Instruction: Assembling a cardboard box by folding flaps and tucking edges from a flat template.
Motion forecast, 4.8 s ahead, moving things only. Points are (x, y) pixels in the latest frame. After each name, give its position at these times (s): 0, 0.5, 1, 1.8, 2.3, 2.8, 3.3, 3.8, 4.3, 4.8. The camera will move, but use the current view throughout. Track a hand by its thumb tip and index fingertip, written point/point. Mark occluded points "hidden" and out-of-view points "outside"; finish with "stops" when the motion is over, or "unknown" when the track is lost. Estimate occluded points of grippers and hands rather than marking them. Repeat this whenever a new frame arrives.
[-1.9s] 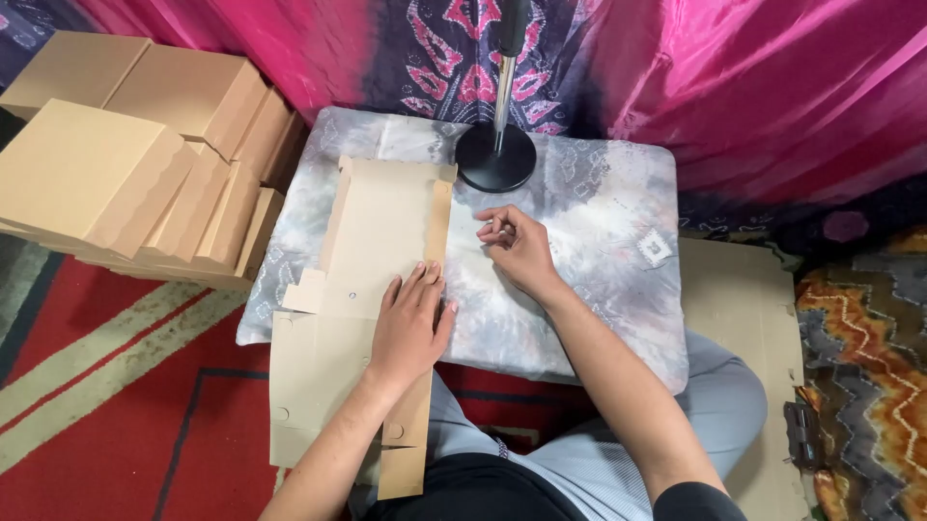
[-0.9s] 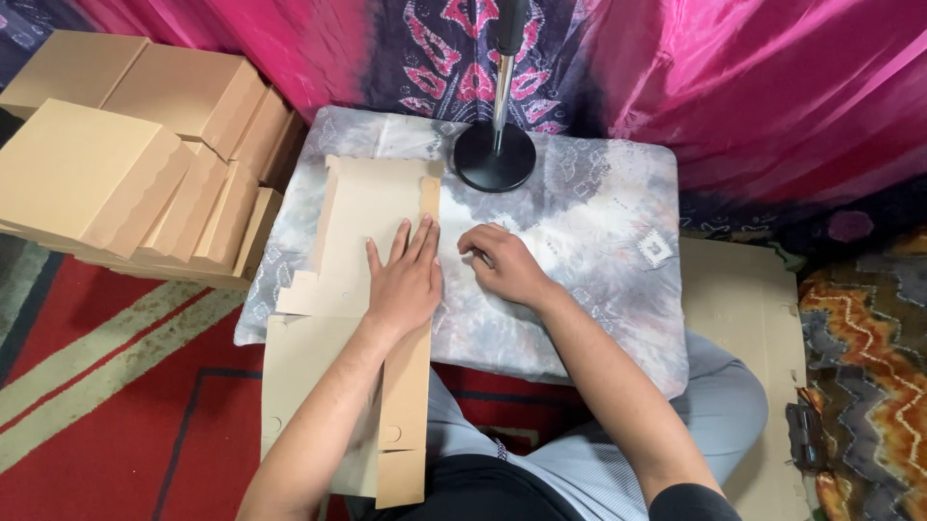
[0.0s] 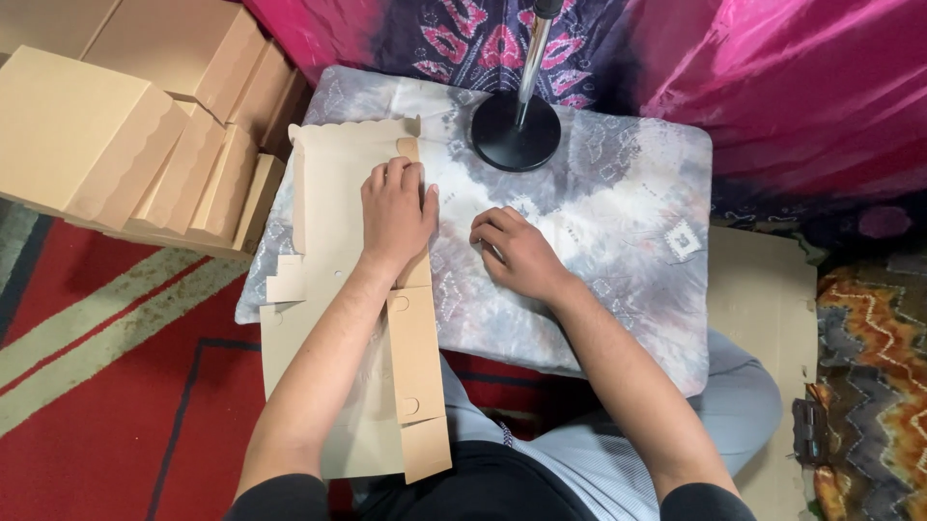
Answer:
left hand: (434, 189)/(420, 177) (436, 189)/(421, 165) (436, 189)/(421, 165) (428, 188)/(427, 180) (419, 196)/(423, 169) (417, 198)/(422, 197) (424, 189)/(423, 171) (425, 184)/(424, 175) (419, 192)/(423, 166) (431, 183)/(422, 149)

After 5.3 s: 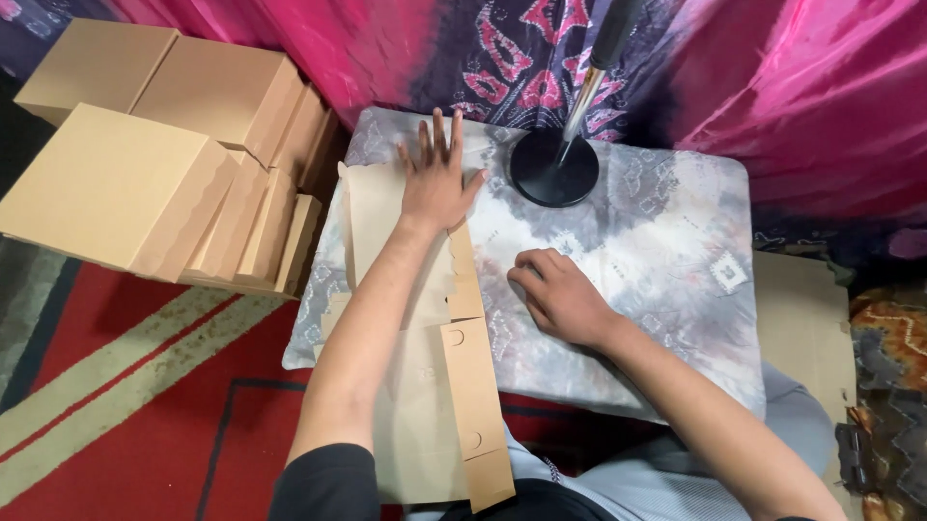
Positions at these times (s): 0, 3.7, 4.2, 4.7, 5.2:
flat cardboard box template: (406, 321) (402, 299) (405, 302) (405, 299) (408, 306)
right hand: (528, 290)/(511, 277) (467, 260)/(450, 251) (463, 239)/(448, 224) (465, 236)/(448, 215) (522, 213)/(477, 192)

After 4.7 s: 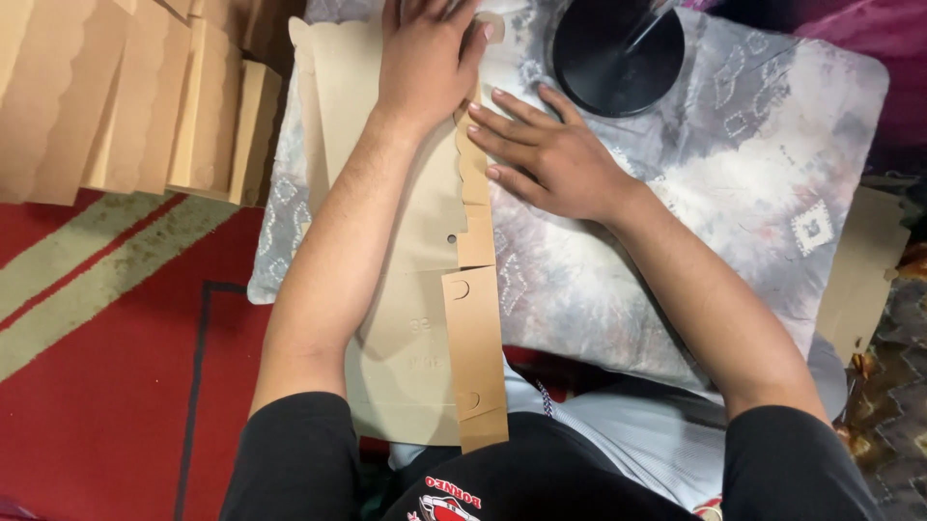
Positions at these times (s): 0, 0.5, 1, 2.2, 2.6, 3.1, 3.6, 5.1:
flat cardboard box template: (408, 249) (411, 243) (407, 230) (410, 254) (412, 285) (448, 329) (436, 400) (431, 200)
right hand: (493, 168)/(470, 131) (575, 136)/(518, 103) (574, 115)/(560, 129) (526, 95)/(539, 35) (574, 121)/(571, 107) (674, 242)/(670, 226) (680, 334)/(674, 322) (614, 277)/(635, 272)

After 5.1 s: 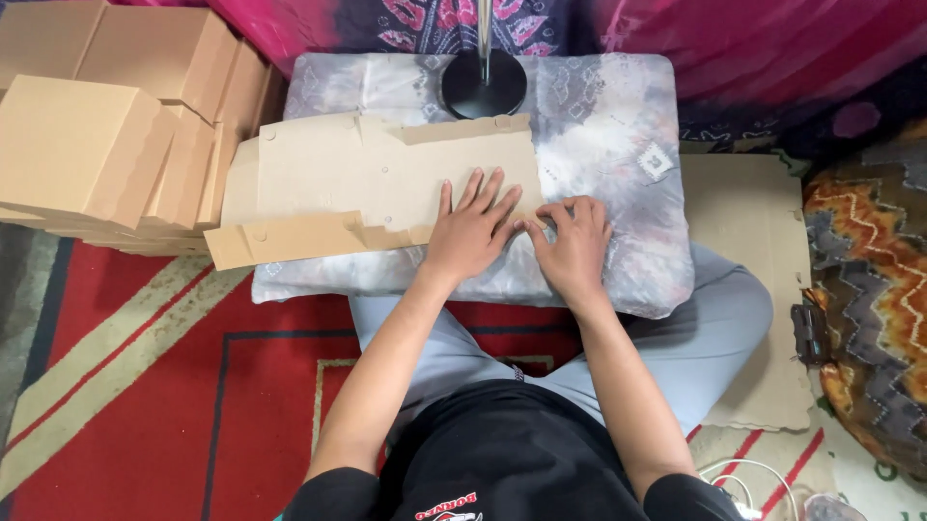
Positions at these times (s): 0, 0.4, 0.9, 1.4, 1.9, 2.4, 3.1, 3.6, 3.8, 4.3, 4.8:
right hand: (528, 226)/(542, 217) (531, 233)/(535, 225) (514, 253)/(527, 220) (511, 258)/(524, 222) (510, 262)/(522, 229) (514, 255)/(527, 224) (515, 249)/(532, 213) (523, 255)/(537, 219) (522, 244)/(536, 209) (519, 256)/(536, 221) (526, 263)/(533, 228)

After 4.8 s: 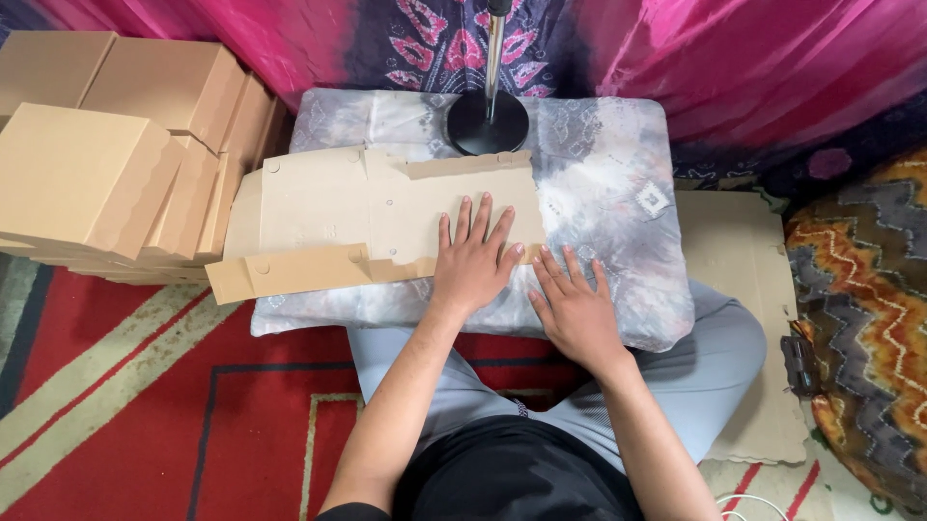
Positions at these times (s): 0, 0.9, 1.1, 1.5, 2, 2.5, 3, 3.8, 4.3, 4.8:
right hand: (529, 294)/(534, 259) (517, 292)/(528, 257) (513, 281)/(527, 244) (519, 302)/(535, 265) (517, 288)/(534, 254) (513, 274)/(532, 236) (513, 279)/(524, 242) (523, 271)/(529, 242) (522, 275)/(521, 250) (535, 266)/(541, 246)

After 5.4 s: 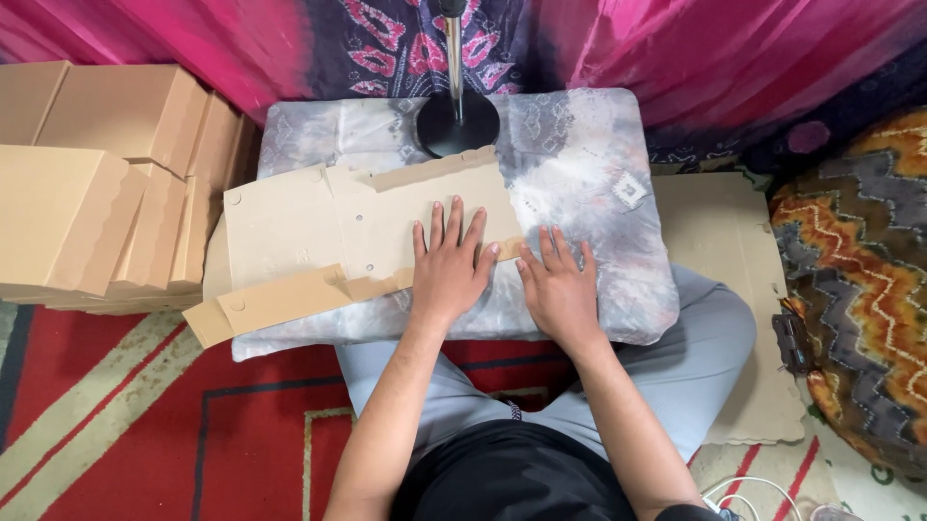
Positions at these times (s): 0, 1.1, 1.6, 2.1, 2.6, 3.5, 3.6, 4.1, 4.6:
left hand: (498, 245)/(482, 212) (497, 245)/(483, 212) (498, 245)/(484, 212) (498, 245)/(484, 212) (498, 245)/(484, 212) (465, 253)/(471, 244) (458, 252)/(463, 237) (465, 235)/(440, 196) (467, 254)/(464, 240)
right hand: (516, 265)/(519, 248) (514, 265)/(515, 250) (513, 268)/(513, 252) (513, 267)/(514, 253) (504, 280)/(508, 248) (424, 272)/(424, 203) (417, 269)/(418, 199) (417, 259)/(427, 180) (459, 186)/(466, 146)

